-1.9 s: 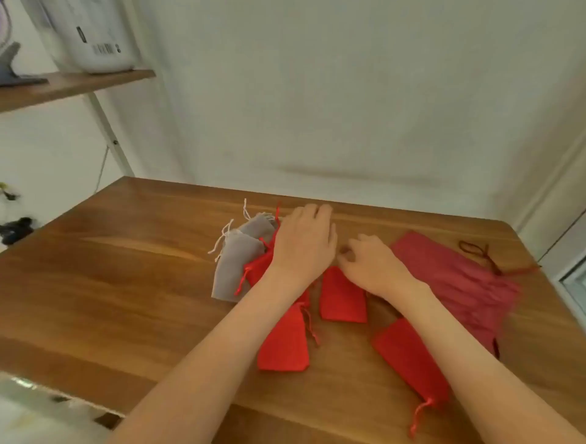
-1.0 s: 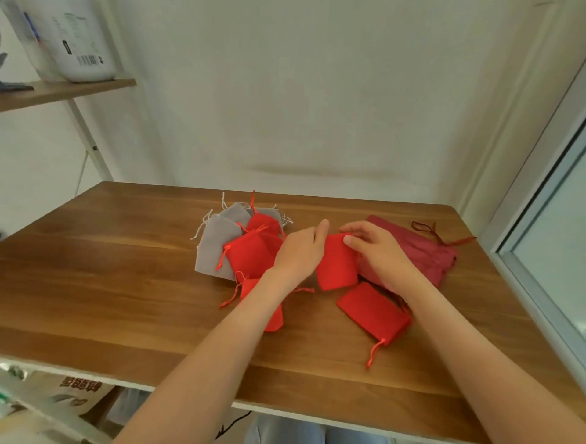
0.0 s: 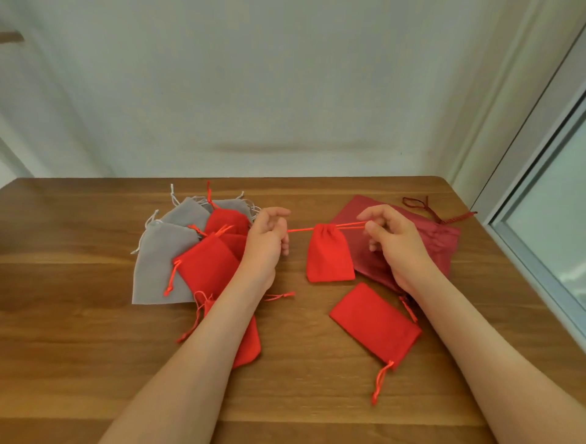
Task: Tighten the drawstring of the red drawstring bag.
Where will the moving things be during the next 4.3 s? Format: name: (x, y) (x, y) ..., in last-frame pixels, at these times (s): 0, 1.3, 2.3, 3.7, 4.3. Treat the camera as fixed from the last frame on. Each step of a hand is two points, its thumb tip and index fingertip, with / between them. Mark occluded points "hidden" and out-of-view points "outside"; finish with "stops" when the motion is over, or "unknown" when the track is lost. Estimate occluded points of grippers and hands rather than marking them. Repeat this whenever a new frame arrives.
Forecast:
small red drawstring pouch: (330, 255) (331, 276) (340, 273) (345, 281) (339, 277)
left hand: (280, 221)/(291, 215) (325, 223)/(324, 242) (339, 238)/(342, 227) (335, 237)/(331, 247) (338, 231)/(335, 232)
right hand: (369, 226)/(360, 219) (317, 234)/(327, 237) (339, 226)/(334, 210) (332, 227)/(332, 235) (343, 223)/(347, 209)

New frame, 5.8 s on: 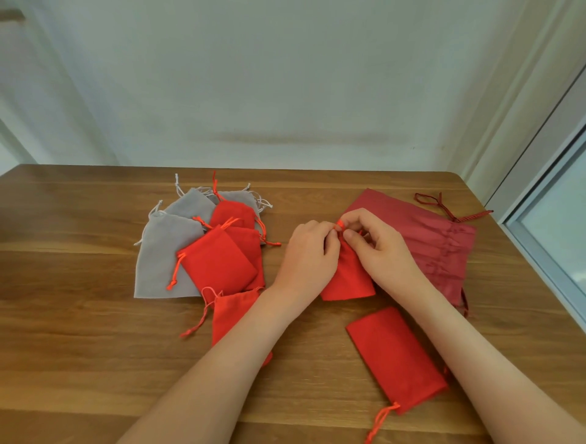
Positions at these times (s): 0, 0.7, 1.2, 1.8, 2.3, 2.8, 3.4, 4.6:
small red drawstring pouch: (348, 273) (347, 277) (344, 268) (336, 273) (333, 287) (354, 288) (357, 275) (341, 280)
left hand: (329, 229)/(337, 234) (334, 222)/(337, 238) (337, 221)/(346, 223) (333, 217)/(341, 222) (324, 213)/(333, 206) (314, 212)/(319, 201) (317, 215)/(331, 208) (339, 222)/(345, 238)
right hand: (345, 232)/(336, 229) (343, 232)/(337, 224) (350, 225)/(346, 217) (330, 235)/(335, 226) (329, 230)/(323, 247) (325, 236)/(327, 253) (341, 226)/(337, 230) (339, 233)/(335, 221)

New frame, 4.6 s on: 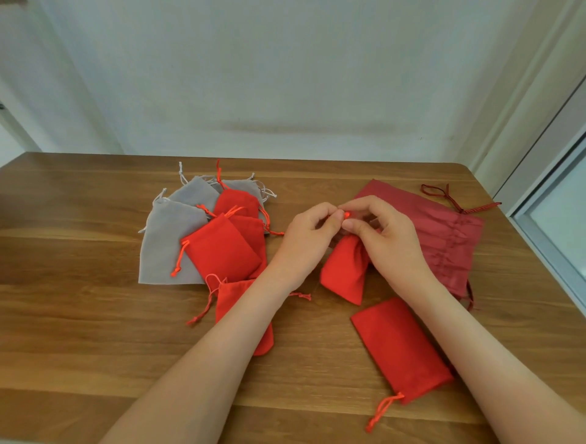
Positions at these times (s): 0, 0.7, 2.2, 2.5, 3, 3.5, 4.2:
small red drawstring pouch: (345, 269) (341, 271) (337, 279) (335, 281) (328, 258) (336, 265) (342, 266)
left hand: (343, 211)/(349, 227) (349, 221)/(345, 228) (343, 229)/(348, 215) (351, 234)/(346, 236) (326, 207)/(326, 214) (333, 207)/(343, 214) (332, 211)/(343, 219)
right hand: (343, 223)/(340, 210) (350, 216)/(346, 213) (346, 221)/(346, 199) (349, 224)/(349, 202) (344, 229)/(328, 224) (361, 207)/(357, 222) (339, 224)/(333, 211)

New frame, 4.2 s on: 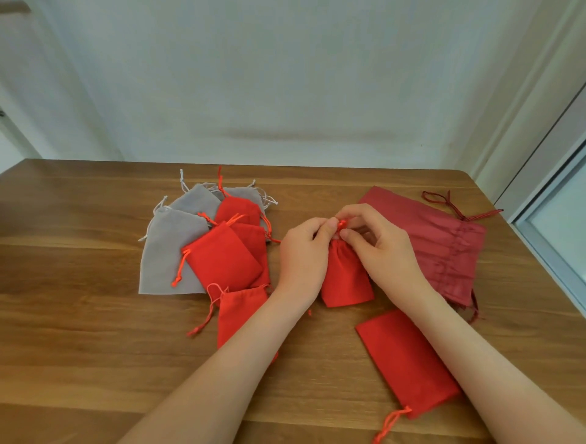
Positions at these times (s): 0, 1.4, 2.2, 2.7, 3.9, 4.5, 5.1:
small red drawstring pouch: (344, 275) (346, 287) (340, 277) (354, 277) (342, 276) (347, 272) (347, 278)
left hand: (334, 219)/(346, 227) (348, 232)/(354, 240) (343, 216)/(353, 223) (345, 232)/(351, 231) (330, 234)/(333, 237) (340, 223)/(343, 233) (346, 230)/(343, 233)
right hand: (341, 232)/(335, 219) (352, 232)/(348, 233) (343, 237)/(340, 241) (342, 232)/(339, 241) (351, 229)/(346, 243) (352, 228)/(349, 232) (355, 228)/(352, 235)

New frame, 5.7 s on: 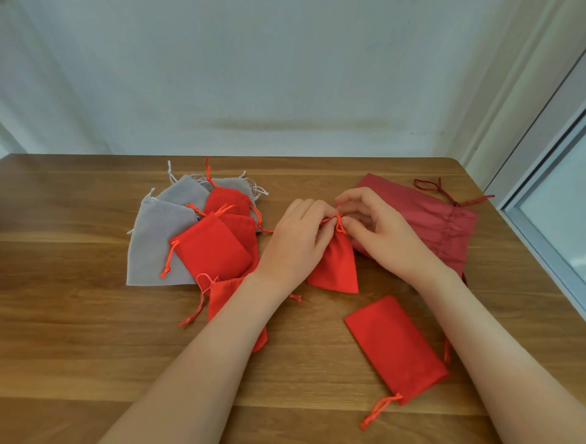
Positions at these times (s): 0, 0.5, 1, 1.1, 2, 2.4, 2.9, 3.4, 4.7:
small red drawstring pouch: (337, 263) (334, 263) (324, 254) (326, 255) (336, 251) (354, 247) (344, 227) (313, 200) (314, 198)
small red drawstring pouch: (395, 348) (395, 348) (395, 348) (395, 348) (395, 348) (395, 348) (395, 348) (395, 348) (343, 240)
left hand: (331, 216)/(330, 218) (331, 213)/(333, 215) (326, 207)/(311, 209) (324, 208)/(316, 210) (325, 207)/(318, 216) (324, 213)/(323, 221) (341, 217)/(332, 220) (308, 185)/(296, 184) (327, 217)/(326, 233)
right hand: (342, 220)/(334, 203) (339, 218)/(335, 221) (337, 212)/(334, 218) (336, 213)/(333, 218) (340, 212)/(337, 218) (361, 211)/(356, 215) (362, 200)/(360, 180) (377, 229)/(358, 212) (360, 216)/(368, 222)

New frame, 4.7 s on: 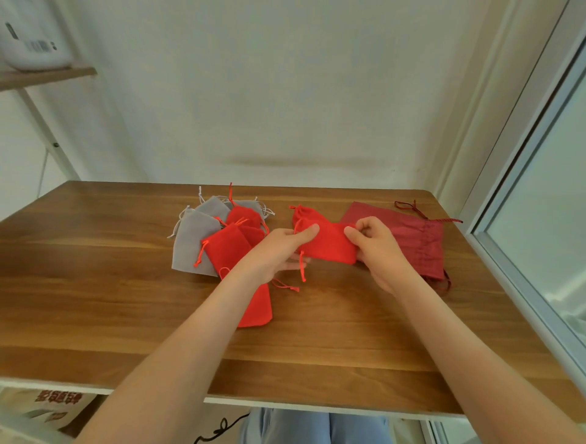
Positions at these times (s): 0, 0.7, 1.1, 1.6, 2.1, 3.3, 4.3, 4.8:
small red drawstring pouch: (330, 242) (300, 226) (319, 263) (321, 264) (329, 260) (322, 271) (314, 274) (319, 276)
left hand: (318, 226)/(319, 240) (285, 218)/(284, 225) (299, 246)/(314, 247) (295, 214)/(296, 238) (307, 237)/(305, 249) (316, 226)/(312, 242) (317, 229)/(324, 241) (322, 238)/(329, 239)
right hand: (344, 227)/(350, 231) (317, 218)/(312, 234) (320, 231)/(312, 212) (344, 236)/(342, 237) (346, 226)/(328, 210) (311, 245)/(314, 245) (323, 235)/(317, 227) (329, 234)/(324, 229)

